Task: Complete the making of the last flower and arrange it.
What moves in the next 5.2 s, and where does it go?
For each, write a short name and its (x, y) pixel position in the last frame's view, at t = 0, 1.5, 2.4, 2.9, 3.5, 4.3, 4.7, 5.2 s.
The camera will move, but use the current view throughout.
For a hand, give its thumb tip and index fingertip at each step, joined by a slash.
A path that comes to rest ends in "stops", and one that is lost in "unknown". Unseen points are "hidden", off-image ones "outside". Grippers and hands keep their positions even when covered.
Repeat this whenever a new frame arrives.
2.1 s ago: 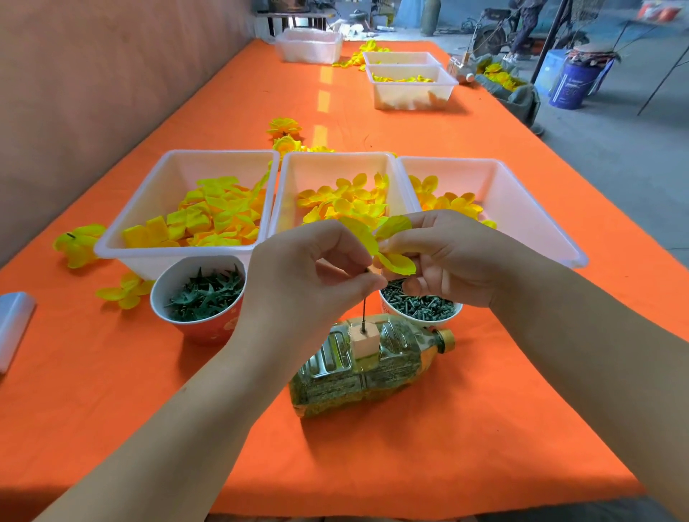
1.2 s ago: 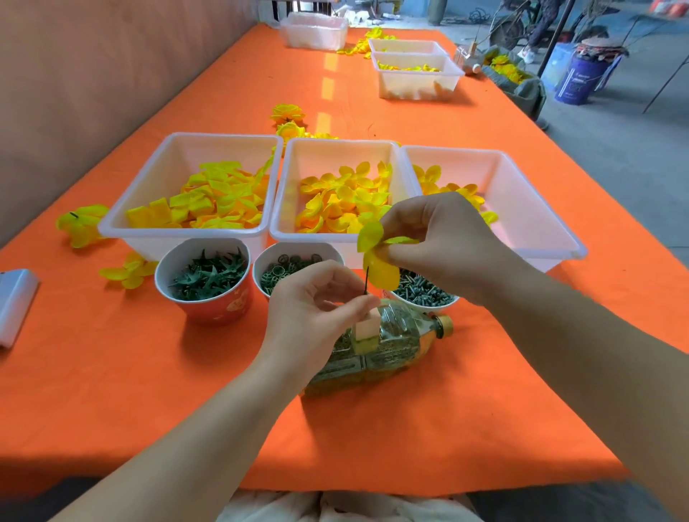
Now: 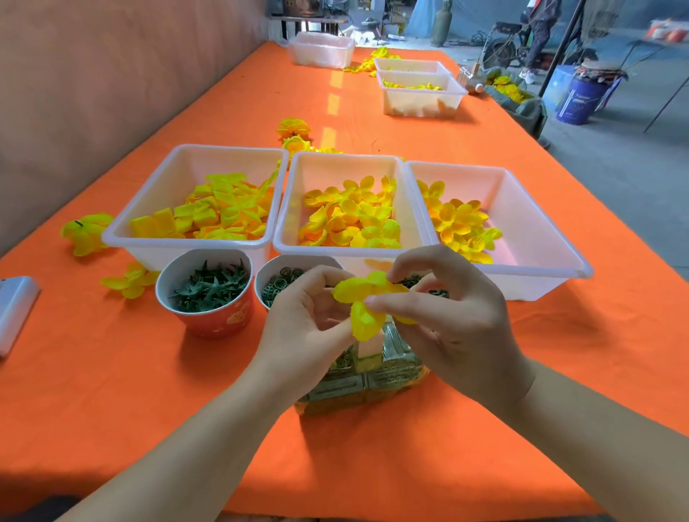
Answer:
yellow fabric petal layer: (371, 298) (363, 287) (363, 286) (369, 316) (370, 331) (374, 334) (376, 335) (377, 338)
left hand: (375, 316)/(362, 291) (366, 263)/(382, 271) (371, 273)/(384, 273) (377, 294)/(366, 297) (373, 309)/(366, 311) (380, 317)/(371, 316) stops
right hand: (395, 291)/(374, 292) (372, 278)/(354, 257) (366, 276)/(351, 258) (363, 300)/(362, 281) (362, 306)/(371, 310) (369, 293)/(378, 303) (402, 239)/(399, 240) (374, 221)/(363, 215)

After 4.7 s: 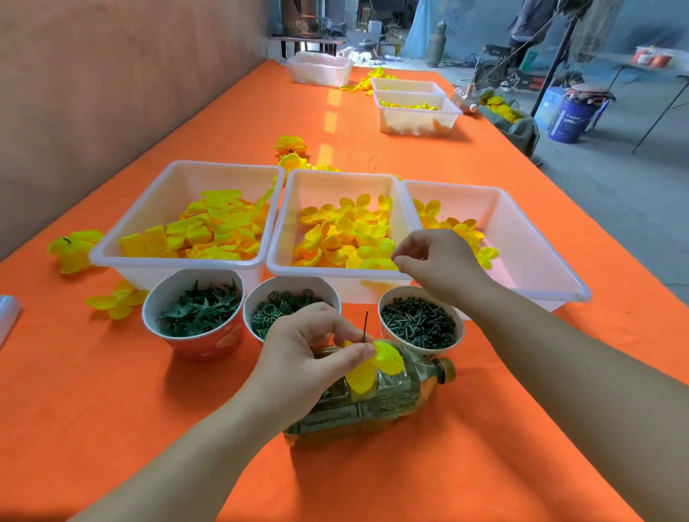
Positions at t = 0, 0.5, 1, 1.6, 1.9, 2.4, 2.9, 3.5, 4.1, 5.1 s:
small green plastic ring: hidden hidden hidden hidden hidden hidden hidden hidden (358, 271) (367, 321)
left hand: (377, 345)/(369, 346) (374, 345)/(367, 347) (373, 341)/(368, 342) (372, 342)/(368, 337) (366, 330)/(362, 324) (306, 307)/(304, 305) (293, 304)/(298, 305) (299, 289)/(303, 291) (350, 284)/(348, 271) (377, 338)/(376, 316)
right hand: (397, 260)/(394, 262) (369, 241)/(358, 235) (347, 251)/(336, 244) (361, 260)/(347, 258) (354, 255)/(374, 260) (340, 231)/(341, 233) (349, 245)/(349, 247) (358, 250)/(355, 255) (358, 332)/(348, 329) (353, 352)/(348, 350)

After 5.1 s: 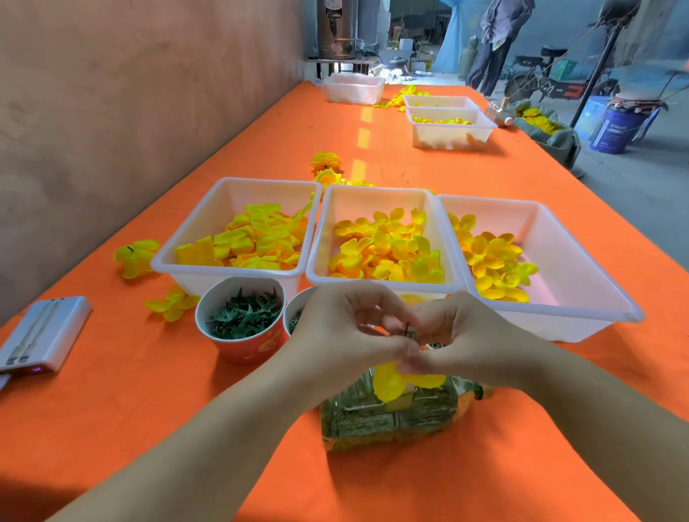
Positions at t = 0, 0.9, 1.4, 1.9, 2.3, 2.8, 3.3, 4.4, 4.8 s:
small green plastic ring: (408, 333) (404, 355) (405, 361) (403, 354) (403, 353) (402, 354) stops
left hand: (418, 350)/(417, 328) (411, 363)/(402, 357) (409, 366)/(402, 363) (416, 356)/(404, 355) (412, 360)/(402, 357) (415, 358)/(399, 357) (404, 362)/(401, 356) (378, 326)/(392, 350) (379, 325)/(390, 352)
right hand: (394, 363)/(389, 360) (406, 352)/(411, 356) (409, 361)/(411, 362) (403, 358)/(410, 355) (404, 362)/(411, 360) (410, 362)/(413, 356) (416, 262)/(414, 264) (409, 227)/(401, 229) (388, 214)/(384, 210)

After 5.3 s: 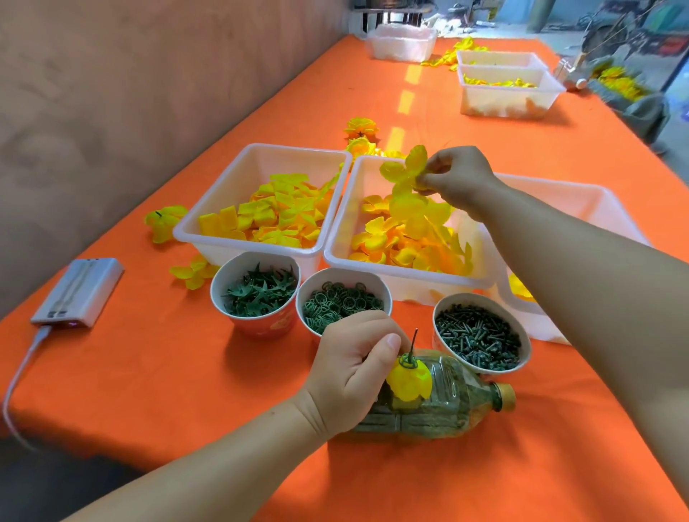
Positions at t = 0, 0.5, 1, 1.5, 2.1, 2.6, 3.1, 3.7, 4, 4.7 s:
yellow fabric petal layer: (408, 178) (411, 201) (396, 256) (417, 278) (416, 318) (415, 325) stops
left hand: (390, 322)/(403, 350) (370, 310)/(399, 328) (396, 250)/(386, 266) (415, 282)/(414, 281) (411, 327)/(427, 320) (410, 331)/(426, 324) (410, 335)/(424, 328) (425, 332)/(439, 323) (420, 329)/(438, 316) (431, 330)/(436, 316)
right hand: (419, 185)/(421, 180) (413, 203)/(419, 205) (396, 257)/(409, 265) (403, 276)/(405, 278) (411, 321)/(404, 325) (425, 333)/(408, 336) (422, 338)/(408, 338) (425, 327)/(413, 332) (420, 322)/(419, 329) (425, 324)/(421, 334)

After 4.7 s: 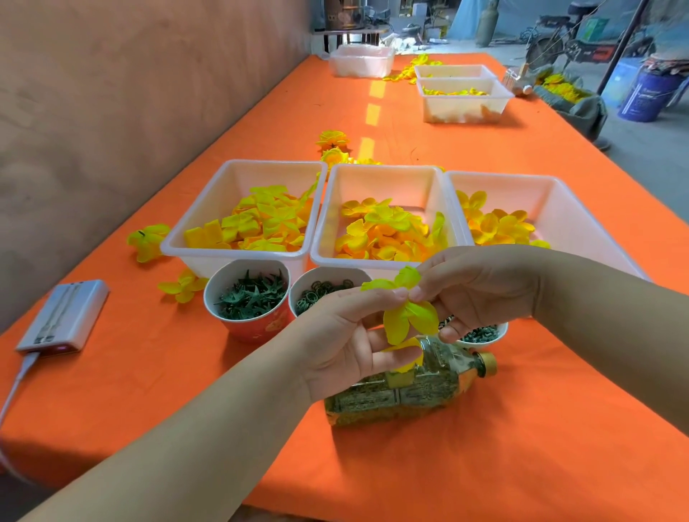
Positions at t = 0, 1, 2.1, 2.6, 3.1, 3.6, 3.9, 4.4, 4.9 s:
yellow fabric petal layer: (403, 305) (402, 308) (402, 305) (404, 303) (405, 312) (401, 326) (401, 337) stops
left hand: (417, 303)/(420, 292) (408, 302)/(420, 294) (418, 293)/(429, 287) (414, 301)/(421, 286) (409, 308)/(414, 302) (401, 329)/(409, 322) (399, 334)/(403, 330) (400, 329)/(400, 302) (415, 332)/(409, 328)
right hand: (412, 300)/(409, 308) (407, 312)/(398, 316) (372, 289)/(371, 282) (404, 298)/(397, 304) (401, 306)/(398, 313) (401, 329)/(402, 335) (403, 335)/(405, 343) (404, 334)/(411, 339) (405, 317)/(407, 311)

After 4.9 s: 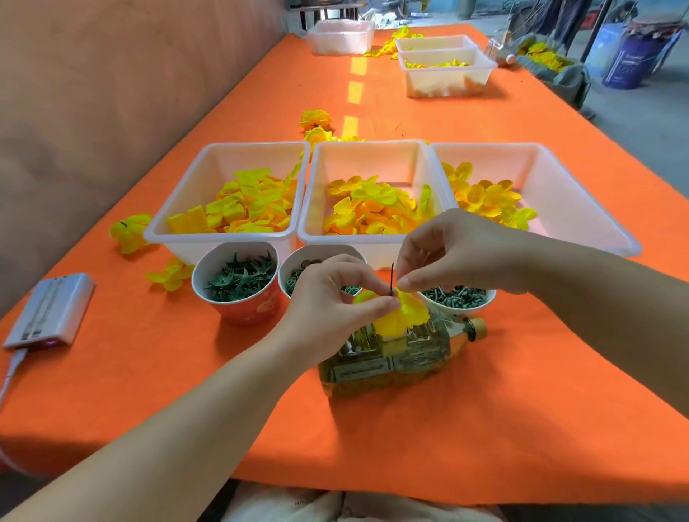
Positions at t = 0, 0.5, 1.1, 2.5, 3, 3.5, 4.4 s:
yellow fabric petal layer: hidden hidden hidden (400, 187) (396, 193) (359, 214) (366, 233)
left hand: (403, 299)/(397, 295) (388, 303)/(396, 297) (396, 298)/(397, 296) (394, 300)/(391, 302) (400, 305)/(392, 285) (356, 215)/(331, 188) (364, 213)/(327, 186)
right hand: (394, 285)/(395, 279) (389, 301)/(389, 296) (431, 205)/(422, 206) (398, 192)/(389, 161) (390, 194)/(388, 185) (400, 148)/(385, 179) (419, 238)/(400, 253)

